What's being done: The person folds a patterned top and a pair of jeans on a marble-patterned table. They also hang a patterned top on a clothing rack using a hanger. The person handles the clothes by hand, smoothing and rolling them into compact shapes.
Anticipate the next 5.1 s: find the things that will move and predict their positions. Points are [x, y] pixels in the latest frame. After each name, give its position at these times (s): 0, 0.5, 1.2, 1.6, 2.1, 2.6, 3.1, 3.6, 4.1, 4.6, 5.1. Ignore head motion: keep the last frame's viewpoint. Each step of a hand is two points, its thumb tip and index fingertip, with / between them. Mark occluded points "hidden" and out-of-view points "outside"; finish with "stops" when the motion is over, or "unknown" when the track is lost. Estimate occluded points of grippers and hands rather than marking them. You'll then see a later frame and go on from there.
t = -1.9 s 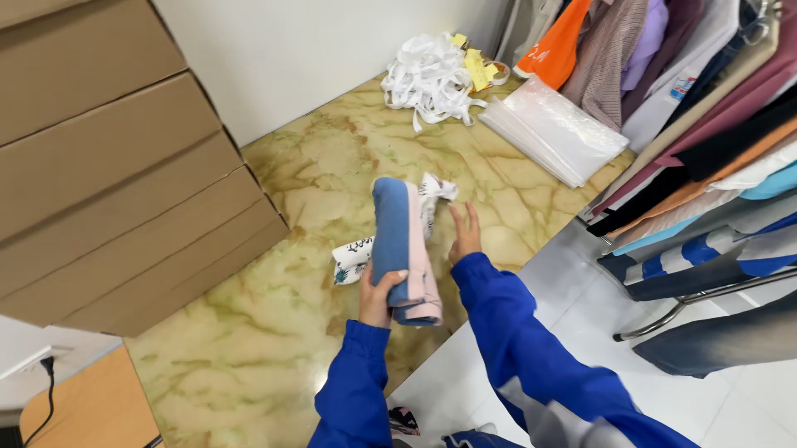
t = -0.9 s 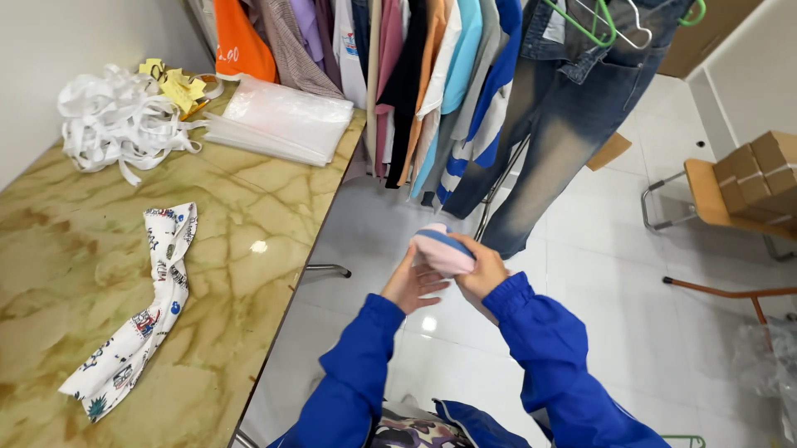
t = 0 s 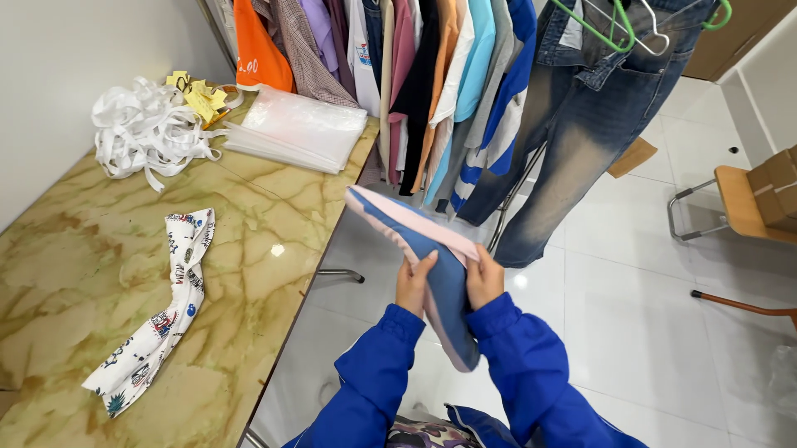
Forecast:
pink and blue striped top: [436, 261] [468, 302] [478, 255] [463, 295] [466, 305] [486, 308] [493, 285] [476, 279] [504, 288] [479, 309] [487, 277]
left hand: [437, 253]/[427, 239] [479, 273]/[429, 265] [478, 273]/[454, 268] [448, 250]/[414, 243] [455, 300]/[423, 258] [457, 295]/[461, 271] [417, 226]/[416, 222] [504, 240]/[502, 228] [447, 276]/[447, 264] [513, 283]/[518, 270] [471, 294]/[446, 297]
right hand: [470, 253]/[461, 250] [467, 245]/[463, 246] [479, 247]/[489, 231] [489, 269]/[492, 251] [482, 258]/[476, 235] [515, 262]/[511, 244] [604, 266]/[603, 247] [486, 254]/[493, 237] [561, 246]/[569, 235] [474, 316]/[487, 254] [509, 241]/[519, 245]

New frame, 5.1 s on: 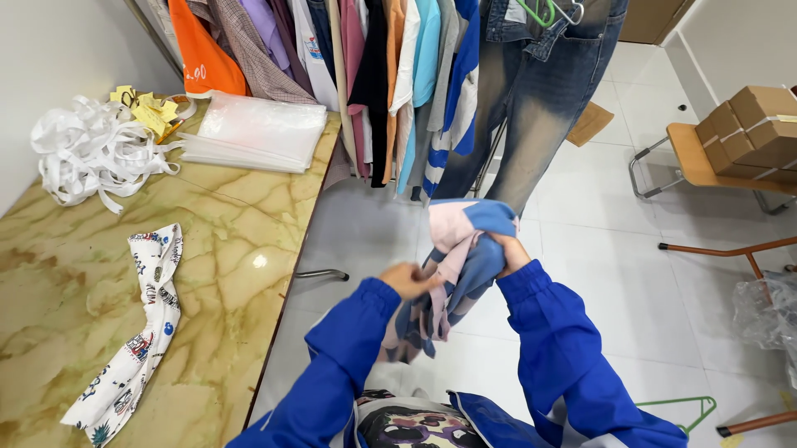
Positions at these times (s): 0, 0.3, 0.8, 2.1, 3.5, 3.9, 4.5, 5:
pink and blue striped top: [458, 261] [463, 263] [452, 287] [446, 145] [420, 90] [380, 138] [357, 163] [359, 152]
green plastic hanger: hidden hidden hidden outside outside [465, 38] [420, 87] [415, 109]
left hand: [444, 280]/[421, 286] [442, 250]/[440, 250] [474, 249]/[482, 244] [429, 63]/[421, 83] [422, 30]/[404, 43] [404, 104]/[389, 114] [391, 104]/[368, 118] [403, 101]/[382, 116]
right hand: [474, 223]/[486, 226] [490, 221]/[491, 222] [463, 260]/[468, 236] [521, 125]/[519, 120] [516, 34]/[516, 36] [482, 105]/[479, 105] [453, 124]/[433, 154] [426, 134]/[427, 169]

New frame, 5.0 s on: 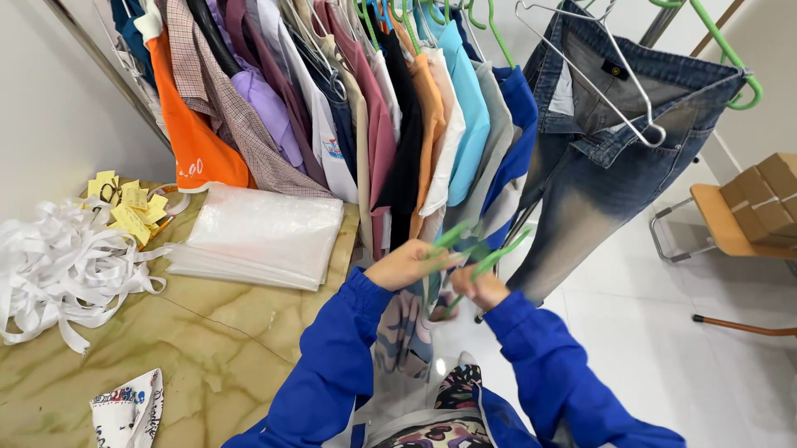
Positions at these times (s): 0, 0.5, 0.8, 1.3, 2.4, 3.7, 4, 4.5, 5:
pink and blue striped top: [405, 326] [426, 307] [435, 311] [451, 310] [464, 341] [566, 282] [537, 209] [515, 152] [515, 196]
green plastic hanger: [471, 255] [475, 250] [478, 249] [497, 244] [529, 287] [580, 161] [556, 84] [521, 20] [505, 29]
left hand: [461, 256]/[433, 275] [389, 260]/[390, 263] [386, 275]/[382, 279] [376, 268]/[369, 264] [460, 292]/[458, 287] [547, 170]/[547, 169] [543, 128]/[548, 116] [518, 136]/[513, 137] [507, 127]/[510, 130]
right hand: [470, 257]/[470, 297] [497, 247]/[502, 259] [507, 238]/[516, 253] [524, 237]/[543, 254] [530, 281]/[544, 308] [613, 217]/[603, 207] [573, 158]/[568, 144] [536, 91]/[534, 77] [538, 131]/[551, 113]

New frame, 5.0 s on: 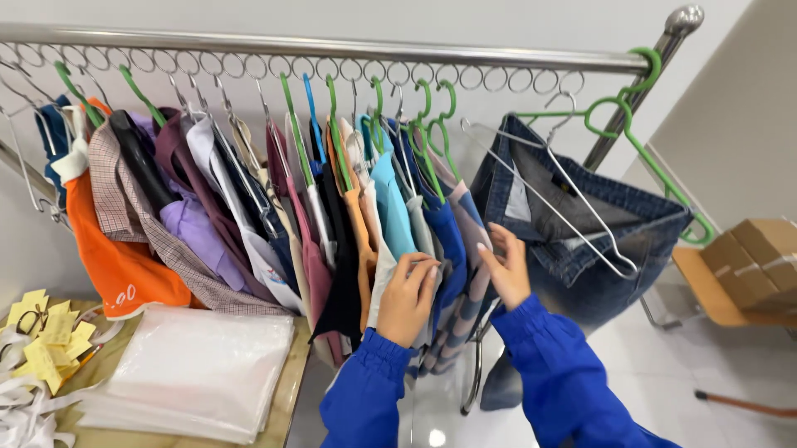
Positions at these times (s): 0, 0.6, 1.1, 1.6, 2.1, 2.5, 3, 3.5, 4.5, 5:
left hand: [433, 269]/[439, 267] outside outside outside outside outside outside outside outside outside
right hand: [480, 248]/[493, 226] outside/[572, 445] outside outside outside outside outside outside outside outside

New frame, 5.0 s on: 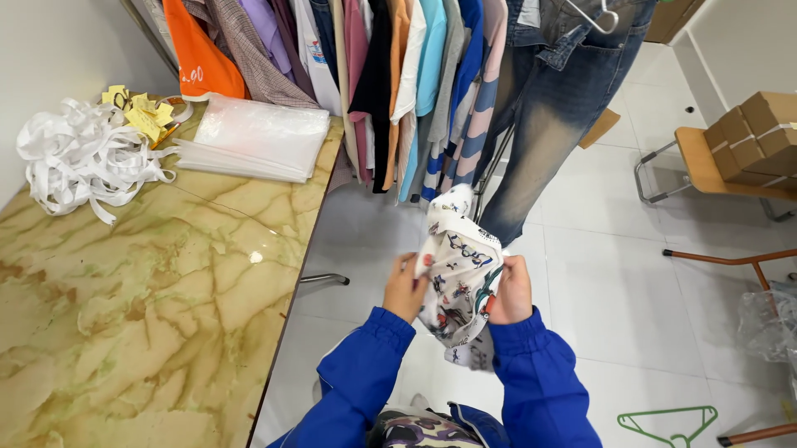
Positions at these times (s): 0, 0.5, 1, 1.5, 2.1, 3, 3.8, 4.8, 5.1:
white patterned top: [458, 274] [461, 275] [456, 280] [458, 285] [451, 278] [459, 264] [437, 298] [471, 308] [466, 306]
left hand: [427, 274]/[422, 256] [437, 287]/[405, 272] [384, 263]/[400, 271] [406, 311]/[391, 291] [362, 276]/[356, 279] [355, 245]/[346, 235] [466, 292]/[463, 288] [446, 281]/[443, 273] [426, 260]/[430, 265]
right hand: [498, 252]/[476, 247] [506, 256]/[480, 250] [531, 260]/[506, 250] [524, 261]/[502, 252] [541, 259]/[520, 248] [572, 253]/[552, 238] [465, 291]/[457, 263] [528, 269]/[506, 266] [517, 282]/[515, 283]

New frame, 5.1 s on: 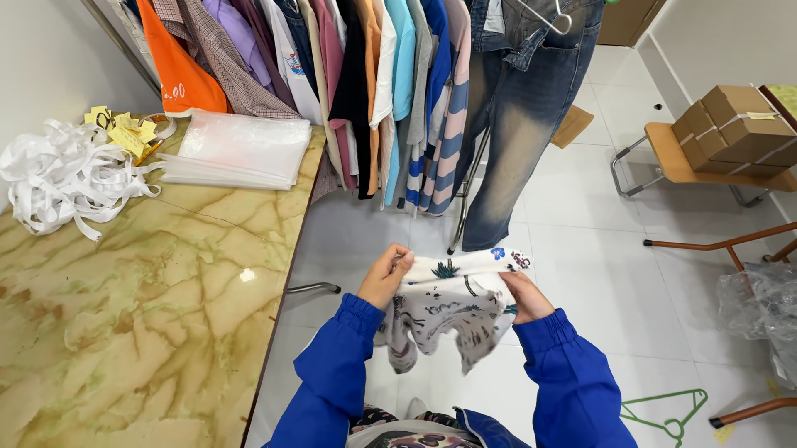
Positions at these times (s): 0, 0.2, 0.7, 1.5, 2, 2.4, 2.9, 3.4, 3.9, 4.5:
white patterned top: [448, 299] [455, 299] [448, 304] [417, 288] [429, 296] [434, 293] [431, 275] [427, 203] [434, 95] [448, 73]
left hand: [407, 256]/[412, 260] [430, 295]/[423, 260] [419, 258]/[410, 288] [402, 246]/[407, 254] [430, 270]/[420, 264] [361, 261]/[353, 251] [366, 235]/[374, 234] [361, 131]/[359, 126] [381, 18]/[379, 23] outside/[407, 1]
right hand: [497, 274]/[496, 275] [497, 266]/[496, 270] [498, 273]/[487, 273] [436, 297]/[462, 232] [452, 270]/[462, 263] [483, 263]/[494, 248] [518, 226]/[510, 210] [522, 144]/[519, 135] [524, 54]/[527, 40] [528, 8]/[528, 21]

